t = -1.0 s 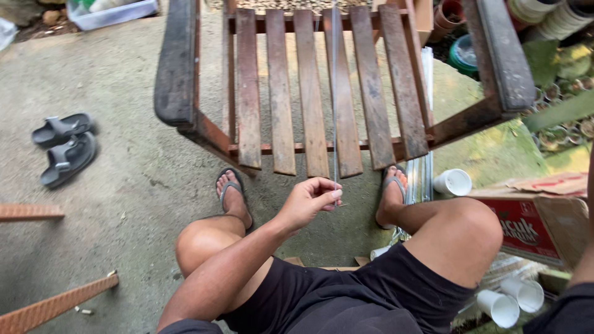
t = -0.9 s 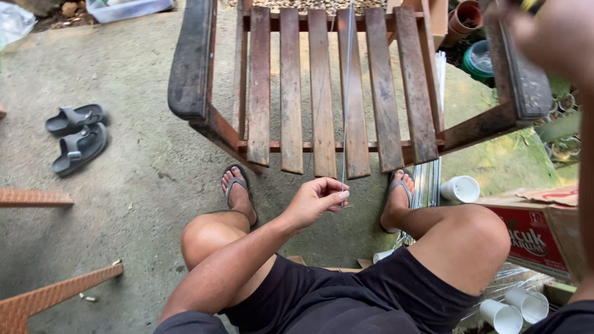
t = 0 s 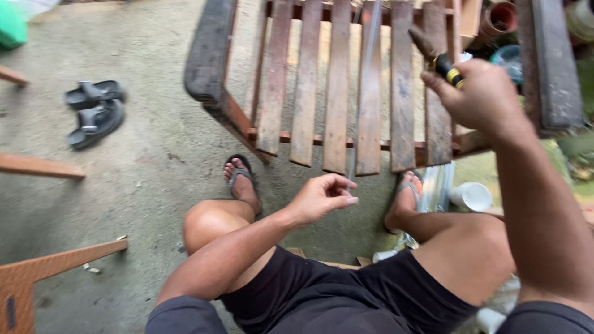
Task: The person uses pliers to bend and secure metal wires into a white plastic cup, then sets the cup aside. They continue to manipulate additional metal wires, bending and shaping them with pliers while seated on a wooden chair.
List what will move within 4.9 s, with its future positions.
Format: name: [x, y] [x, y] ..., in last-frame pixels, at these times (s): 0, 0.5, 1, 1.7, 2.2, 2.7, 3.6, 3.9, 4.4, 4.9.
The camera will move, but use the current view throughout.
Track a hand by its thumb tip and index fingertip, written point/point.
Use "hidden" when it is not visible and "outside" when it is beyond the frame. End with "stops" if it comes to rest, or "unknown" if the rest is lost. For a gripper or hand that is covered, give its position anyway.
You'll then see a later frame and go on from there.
long thin metal wire: [363, 97] [360, 146] [360, 169] [358, 158] [356, 144] [359, 120] [360, 105] [361, 101] [358, 97] [360, 89]
pliers with yellow and black handles: [442, 63] [421, 155] [392, 238] [402, 199] [421, 140] [421, 120] [423, 122] [427, 125] [433, 127] [433, 127]
left hand: [352, 199]/[353, 188] [344, 186]/[356, 189] [354, 204]/[358, 200] [352, 201]/[356, 198] [348, 200]/[351, 199] [352, 190]/[355, 190] [349, 187]/[353, 188] [352, 186]/[356, 188] [352, 181]/[356, 182] [352, 181]/[355, 183]
right hand: [424, 79]/[448, 90] [410, 167]/[416, 174] [400, 253]/[393, 263] [401, 214]/[405, 220] [407, 150]/[429, 146] [406, 129]/[432, 126] [408, 129]/[434, 123] [404, 132]/[433, 121] [347, 122]/[360, 113] [347, 109]/[360, 109]

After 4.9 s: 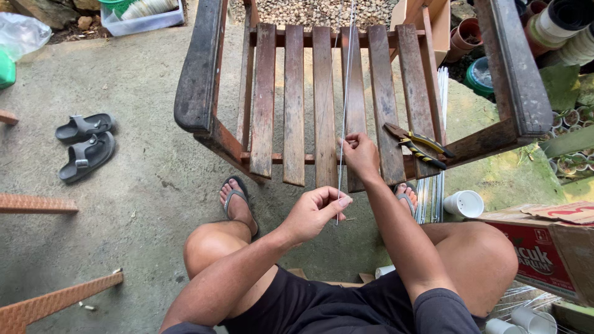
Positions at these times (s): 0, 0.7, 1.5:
left hand: [344, 201]/[348, 203] [344, 200]/[347, 200] [352, 211]/[357, 210]
right hand: [335, 131]/[348, 130] outside/[477, 10] [328, 122]/[338, 111]

